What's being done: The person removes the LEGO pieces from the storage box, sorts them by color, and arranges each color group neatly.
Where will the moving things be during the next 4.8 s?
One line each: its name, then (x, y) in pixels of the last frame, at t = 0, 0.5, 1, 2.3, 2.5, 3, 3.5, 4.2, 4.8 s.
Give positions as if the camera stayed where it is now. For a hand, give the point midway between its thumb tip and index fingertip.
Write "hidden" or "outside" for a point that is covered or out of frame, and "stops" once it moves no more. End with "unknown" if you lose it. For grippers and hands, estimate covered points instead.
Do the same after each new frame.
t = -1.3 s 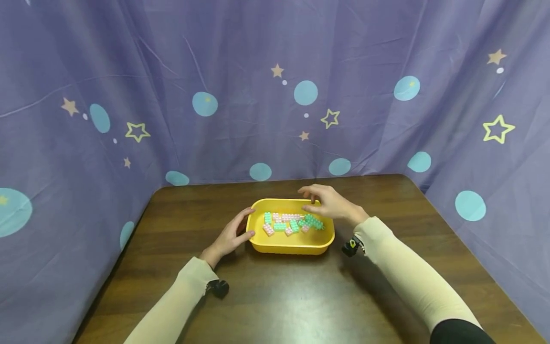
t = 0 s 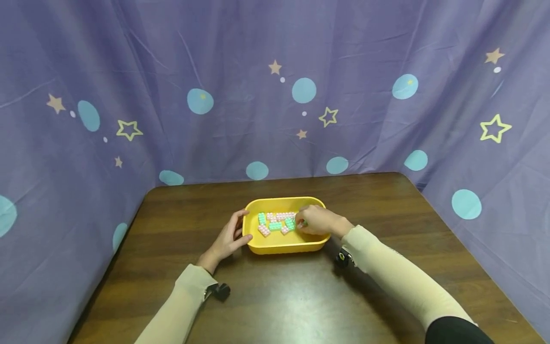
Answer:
small pink LEGO brick: hidden (299, 227) (300, 224) (331, 203) (331, 207) (329, 209) stops
right hand: (292, 228) (293, 229) (292, 225) (323, 204) (323, 207) (321, 210) (321, 211) (321, 212) (316, 200)

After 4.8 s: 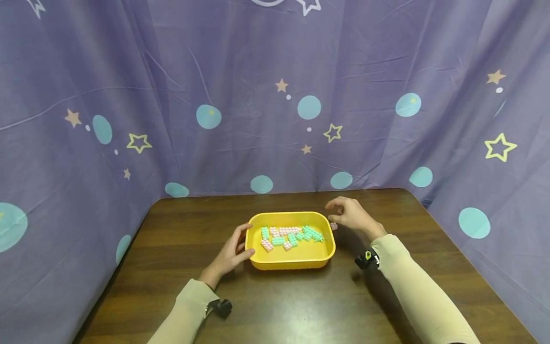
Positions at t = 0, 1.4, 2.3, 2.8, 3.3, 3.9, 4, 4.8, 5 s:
small pink LEGO brick: (288, 246) (288, 246) (287, 244) (286, 244) (287, 237) (310, 217) (314, 214) (339, 215) (342, 217)
right hand: (321, 213) (278, 242) (278, 247) (277, 246) (279, 238) (301, 217) (306, 215) (331, 215) (334, 217)

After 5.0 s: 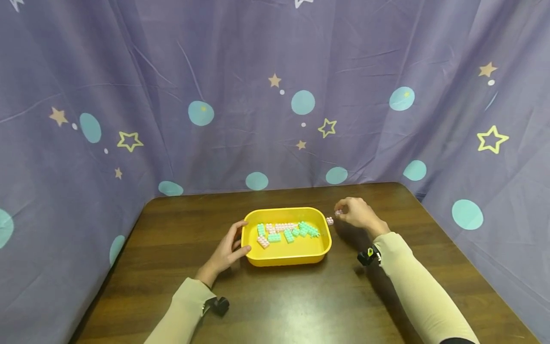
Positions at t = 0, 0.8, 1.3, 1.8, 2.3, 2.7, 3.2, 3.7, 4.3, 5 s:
right hand: (330, 213) (331, 220) (330, 221) (331, 217) (309, 201) (282, 204) (263, 224) (261, 230) stops

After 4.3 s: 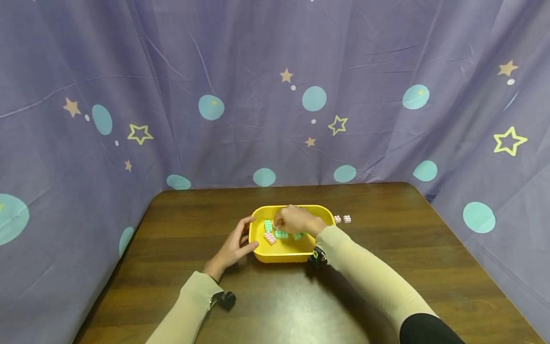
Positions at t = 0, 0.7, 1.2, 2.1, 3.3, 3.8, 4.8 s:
small pink LEGO brick: (278, 226) (278, 227) (278, 227) (289, 218) (339, 203) (353, 210) (357, 219)
right hand: (269, 228) (269, 228) (269, 228) (281, 218) (332, 202) (347, 208) (350, 218)

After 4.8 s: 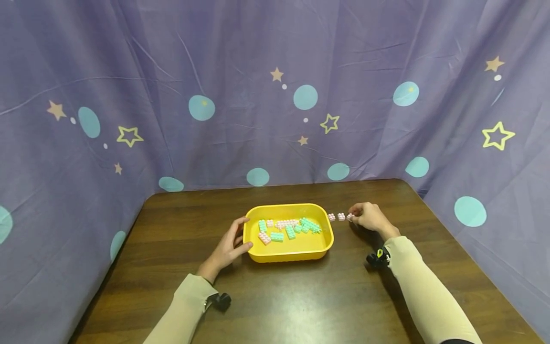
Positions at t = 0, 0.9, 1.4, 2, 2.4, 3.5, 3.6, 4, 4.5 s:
right hand: (343, 216) (344, 214) (325, 193) (280, 197) (263, 209) (263, 223) stops

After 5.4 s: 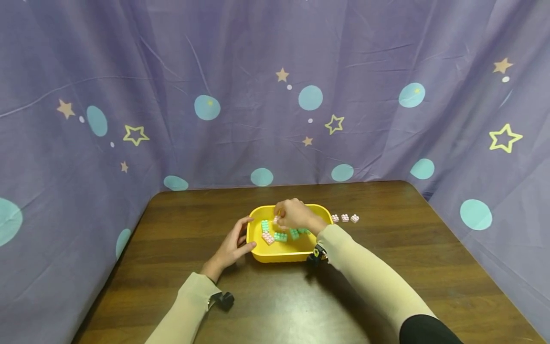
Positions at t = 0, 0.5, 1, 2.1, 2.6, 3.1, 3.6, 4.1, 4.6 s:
small pink LEGO brick: (277, 220) (284, 208) (300, 199) (333, 214) (338, 222) (338, 228) stops
right hand: (270, 218) (277, 208) (293, 199) (325, 214) (332, 221) (331, 228) stops

